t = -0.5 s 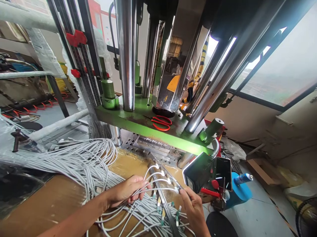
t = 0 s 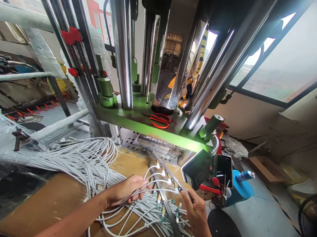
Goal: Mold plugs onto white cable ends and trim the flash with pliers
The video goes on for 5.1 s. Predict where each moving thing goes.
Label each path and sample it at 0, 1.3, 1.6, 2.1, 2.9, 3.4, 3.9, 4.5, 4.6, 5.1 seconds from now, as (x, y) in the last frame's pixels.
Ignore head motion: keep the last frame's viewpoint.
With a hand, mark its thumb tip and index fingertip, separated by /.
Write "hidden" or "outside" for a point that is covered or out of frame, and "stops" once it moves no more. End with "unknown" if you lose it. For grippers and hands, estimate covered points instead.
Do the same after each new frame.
bunch of white cables with molded plugs: (150, 184) (160, 183) (160, 182) (161, 183) (161, 185) (162, 186) (161, 188) (161, 189) (162, 188) (161, 183)
metal fixture bar with pins: (169, 175) (163, 167) stops
left hand: (149, 180)/(149, 189) (165, 181)/(165, 186) (164, 180)/(167, 184) (166, 183)/(166, 188) (166, 183)/(166, 189) (166, 183)/(165, 189) (163, 186)/(162, 194) (165, 185)/(162, 194) (167, 185)/(162, 195) (165, 182)/(159, 189)
right hand: (183, 191)/(182, 200) (170, 182)/(166, 177) (169, 183)/(166, 175) (169, 185)/(164, 177) (168, 183)/(162, 178) (168, 184)/(161, 178) (167, 186)/(161, 180) (166, 185)/(159, 185) (166, 184)/(160, 185) (173, 190)/(170, 184)

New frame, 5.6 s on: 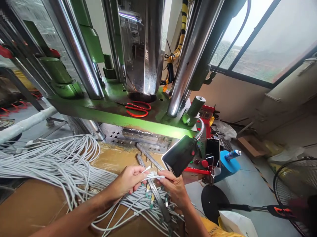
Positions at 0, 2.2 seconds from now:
bunch of white cables with molded plugs: (148, 174) (74, 150)
metal fixture bar with pins: (155, 192) (150, 180)
left hand: (151, 172)/(146, 182) (64, 146)/(68, 149)
right hand: (160, 179)/(156, 181) (162, 202)/(159, 194)

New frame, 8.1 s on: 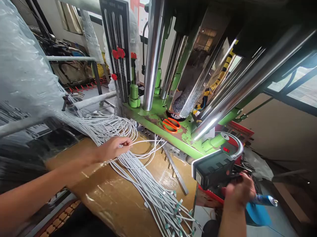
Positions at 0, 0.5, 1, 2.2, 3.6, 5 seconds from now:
single white cable with plug: (130, 143) outside (140, 218) (139, 221) (132, 219) (136, 220)
left hand: (129, 147)/(128, 151) outside (141, 218)/(140, 223) (140, 225)/outside (132, 223)/(132, 222) (135, 223)/(138, 223)

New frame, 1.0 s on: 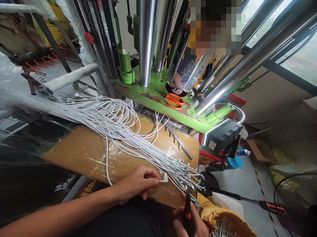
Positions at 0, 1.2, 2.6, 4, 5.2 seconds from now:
left hand: (162, 181)/(161, 184) (163, 185)/(163, 192) (157, 185)/(156, 184) (159, 184)/(159, 184) (154, 183)/(162, 185)

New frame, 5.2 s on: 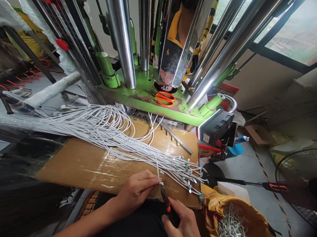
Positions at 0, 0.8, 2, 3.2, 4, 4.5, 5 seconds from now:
single white cable with plug: (159, 183) (162, 186) (156, 176) (153, 190) (162, 179) (166, 182) (167, 181)
red and black cutting pliers: (166, 200) (168, 201) hidden (169, 170) (175, 191) (174, 194) (184, 189)
left hand: (155, 185)/(164, 185) (161, 187)/(163, 191) (152, 168)/(157, 172) (149, 196)/(164, 195) (157, 182)/(167, 183) (163, 183)/(171, 185) (166, 183)/(169, 189)

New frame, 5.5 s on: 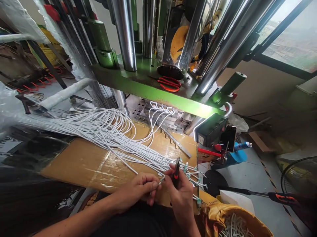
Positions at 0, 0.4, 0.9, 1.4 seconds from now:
single white cable with plug: (160, 182) (160, 179) (160, 178) (161, 176)
red and black cutting pliers: (176, 174) (170, 193) stops
left hand: (161, 184)/(159, 193) (161, 179)/(162, 188) (159, 178)/(159, 189) (158, 181)/(163, 182)
right hand: (169, 179)/(168, 173) (173, 196)/(171, 178) (170, 197)/(171, 180) (169, 197)/(168, 183)

